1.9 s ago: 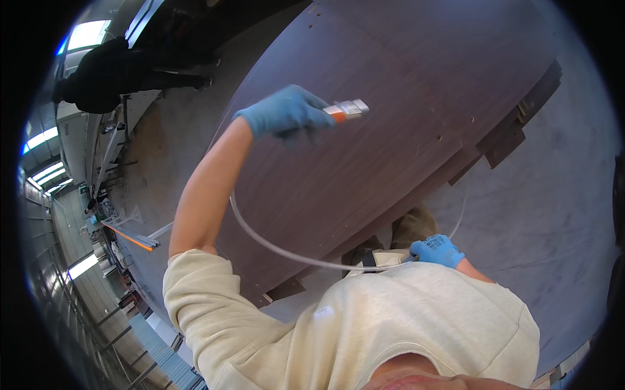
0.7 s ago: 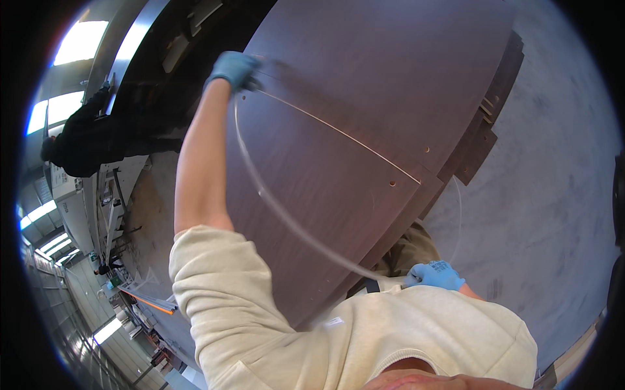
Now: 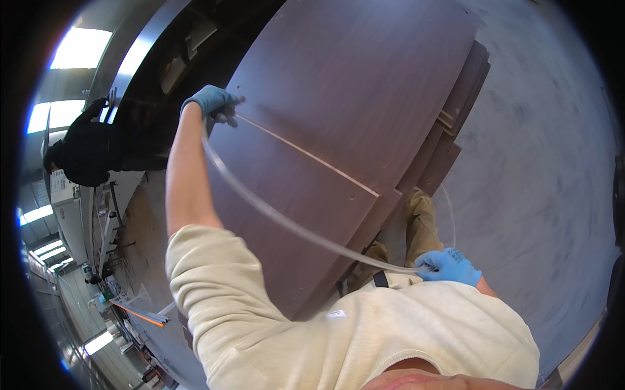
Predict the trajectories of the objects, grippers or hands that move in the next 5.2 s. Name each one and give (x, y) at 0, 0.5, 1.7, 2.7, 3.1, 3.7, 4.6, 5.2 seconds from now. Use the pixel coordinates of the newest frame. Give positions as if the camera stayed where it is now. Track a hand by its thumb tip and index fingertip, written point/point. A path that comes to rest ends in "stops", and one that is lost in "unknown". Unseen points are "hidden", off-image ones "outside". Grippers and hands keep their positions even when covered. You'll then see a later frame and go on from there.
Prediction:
air blow gun with orange trigger and hose: (234, 99) (331, 52) outside outside outside outside (456, 55) (401, 108)
narrow brown panel with white label: hidden hidden hidden hidden hidden hidden (459, 35) (421, 60)
left hand: (241, 97)/(238, 106) (336, 54)/(325, 67) outside outside outside (475, 1)/(468, 2) (463, 55)/(455, 77) (412, 114)/(405, 132)
right hand: (418, 275)/(418, 264) (494, 199)/(487, 193) (498, 125)/(495, 133) (515, 106)/(509, 110) (517, 109)/(513, 117) (521, 126)/(514, 131) (528, 180)/(520, 171) (446, 26)/(448, 7)

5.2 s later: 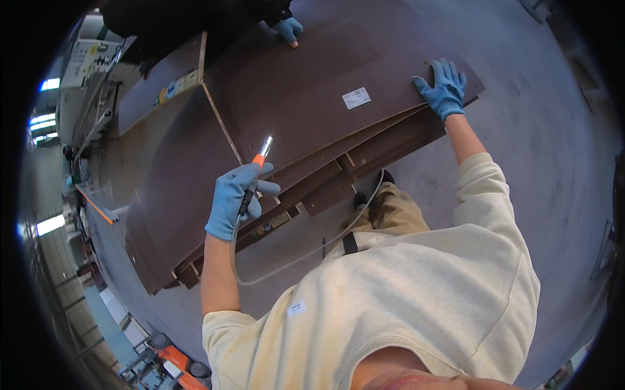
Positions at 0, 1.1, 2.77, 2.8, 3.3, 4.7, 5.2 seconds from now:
air blow gun with orange trigger and hose: (262, 154) (244, 113) (263, 15) (272, 20) outside (247, 197) (167, 201)
brown panel with colorful stickers: (283, 68) (282, 32) (291, 35) (297, 35) (304, 30) (280, 50) (270, 32)
narrow brown panel with white label: (352, 107) (341, 120) stops
left hand: (255, 164)/(267, 169) (239, 122)/(242, 130) (278, 26)/(280, 34) (281, 28)/(283, 37) (298, 0)/(302, 14) (248, 209)/(253, 216) (179, 205)/(186, 205)
right hand: (417, 79)/(436, 61) (350, 50)/(355, 17) (322, 37)/(325, 5) (325, 39)/(326, 7) (328, 41)/(324, 15) (325, 34)/(318, 10) (249, 206)/(237, 186)

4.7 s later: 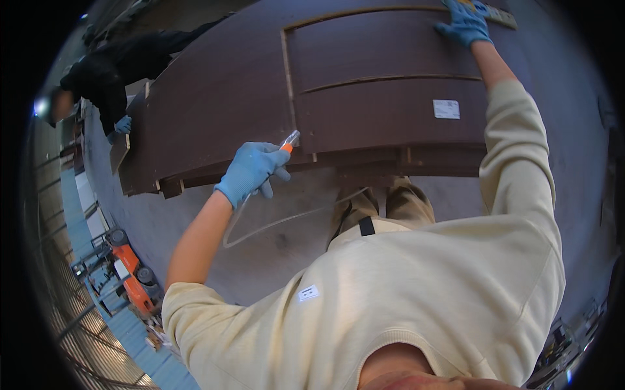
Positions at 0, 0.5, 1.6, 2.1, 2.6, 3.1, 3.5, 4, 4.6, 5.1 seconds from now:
air blow gun with orange trigger and hose: (289, 144) (183, 111) (139, 183) (136, 153) (129, 145) (133, 179) (124, 204) (132, 180) (115, 185) (114, 174)
brown panel with colorful stickers: (381, 4) outside outside outside outside outside outside outside outside hidden
brown panel with drilled holes: hidden hidden (133, 173) (133, 173) (133, 173) (133, 173) (133, 173) (133, 173) (143, 167) (147, 169)
left hand: (288, 160)/(286, 166) (197, 120)/(204, 120) (137, 188)/(148, 184) (135, 149)/(138, 150) (127, 155)/(133, 145) (124, 183)/(127, 176) (120, 192)/(119, 190) (126, 185)/(121, 183) (130, 186)/(130, 183) (120, 172)/(117, 169)
right hand: (440, 21)/outside (277, 147)/(272, 121) (170, 191)/(169, 175) (139, 171)/(148, 169) (131, 153)/(138, 153) (129, 185)/(139, 180) (122, 203)/(128, 205) (128, 176)/(136, 181) (115, 187)/(118, 189) (112, 176)/(117, 177)

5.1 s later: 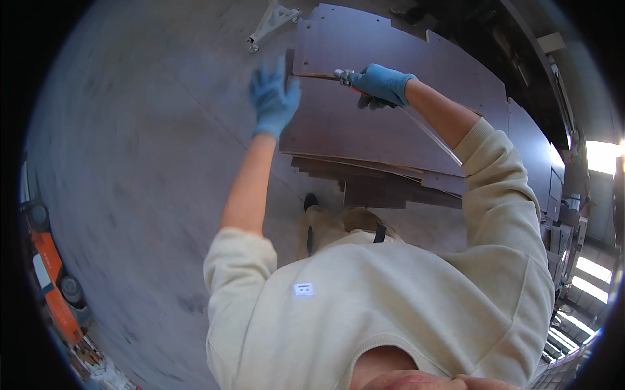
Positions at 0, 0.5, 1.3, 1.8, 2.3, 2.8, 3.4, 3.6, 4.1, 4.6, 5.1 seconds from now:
air blow gun with orange trigger and hose: (349, 79) (352, 21) (368, 66) (416, 131) (469, 151) (472, 167) (457, 108) (458, 120) (493, 179) (510, 154) (441, 118)
brown panel with drilled holes: (381, 58) (380, 69) (385, 66) (386, 74) (390, 77) (406, 78) (407, 68) stops
left hand: (294, 82)/(276, 66) (304, 60)/(294, 55) (311, 62)/(309, 55) (300, 63)/(291, 44) (401, 55)/(392, 34) (397, 57)/(394, 37) (394, 58)/(393, 37) (392, 58)/(390, 37) (409, 123)/(418, 83) (417, 128)/(421, 87) (411, 115)/(422, 89)
right hand: (341, 77)/(355, 97) (338, 28)/(351, 47) (355, 77)/(369, 94) (426, 118)/(431, 132) (472, 152)/(472, 168) (478, 168)/(469, 180) (473, 105)/(471, 116) (474, 115)/(473, 126) (493, 184)/(494, 197) (507, 155)/(501, 165) (451, 125)/(438, 125)

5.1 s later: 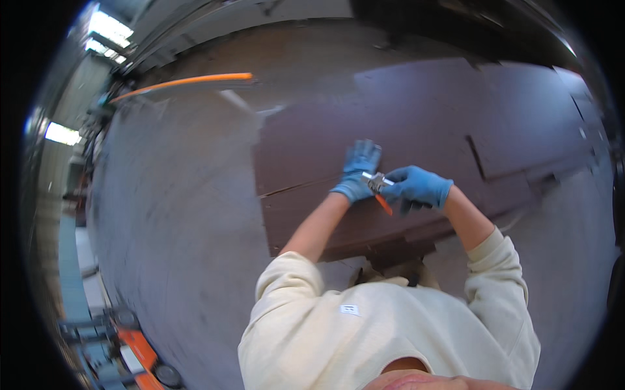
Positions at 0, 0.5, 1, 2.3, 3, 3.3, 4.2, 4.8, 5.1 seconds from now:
air blow gun with orange trigger and hose: (379, 185) (515, 203) (545, 190) (595, 147) (508, 145) (486, 99) (523, 115) (534, 134) (543, 142)
left hand: (382, 176)/(377, 145) (484, 174)/(481, 129) (490, 194)/(489, 146) (478, 202)/(483, 163) (429, 144)/(410, 128) (445, 155)/(415, 129) unknown
right hand: (386, 190)/(385, 190) (521, 211)/(509, 209) (552, 185)/(538, 202) (590, 147)/(590, 150) (512, 136)/(507, 145) (493, 107)/(498, 118) (522, 120)/(530, 131) (537, 131)/(529, 142) (548, 144)/(539, 148)

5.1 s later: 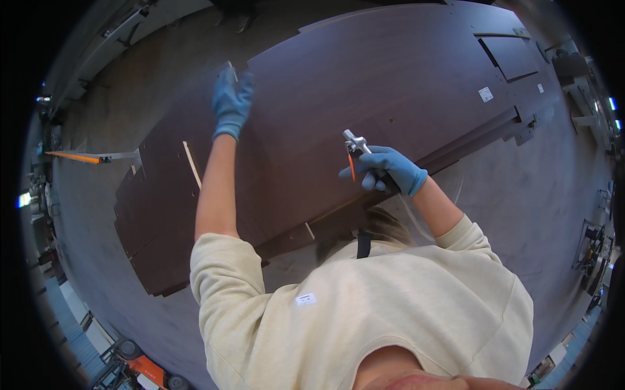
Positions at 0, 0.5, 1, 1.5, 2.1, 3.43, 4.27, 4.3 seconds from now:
air blow gun with orange trigger and hose: (355, 148) (378, 138) (417, 114) (458, 62) (443, 101) (261, 137) (247, 171) (236, 168)
long brown panel with colorful stickers: hidden hidden hidden (339, 70) (323, 91) (233, 153) stops
left hand: (249, 77)/(229, 70) (309, 36)/(296, 38) (376, 86)/(380, 64) (301, 61)/(281, 48) (318, 81)/(291, 74) unknown
right hand: (363, 152)/(352, 157) (385, 146)/(374, 148) (422, 122)/(418, 126) (464, 79)/(466, 83) (442, 108)/(442, 114) (260, 151)/(264, 141) (259, 171)/(268, 168) (247, 170)/(255, 166)

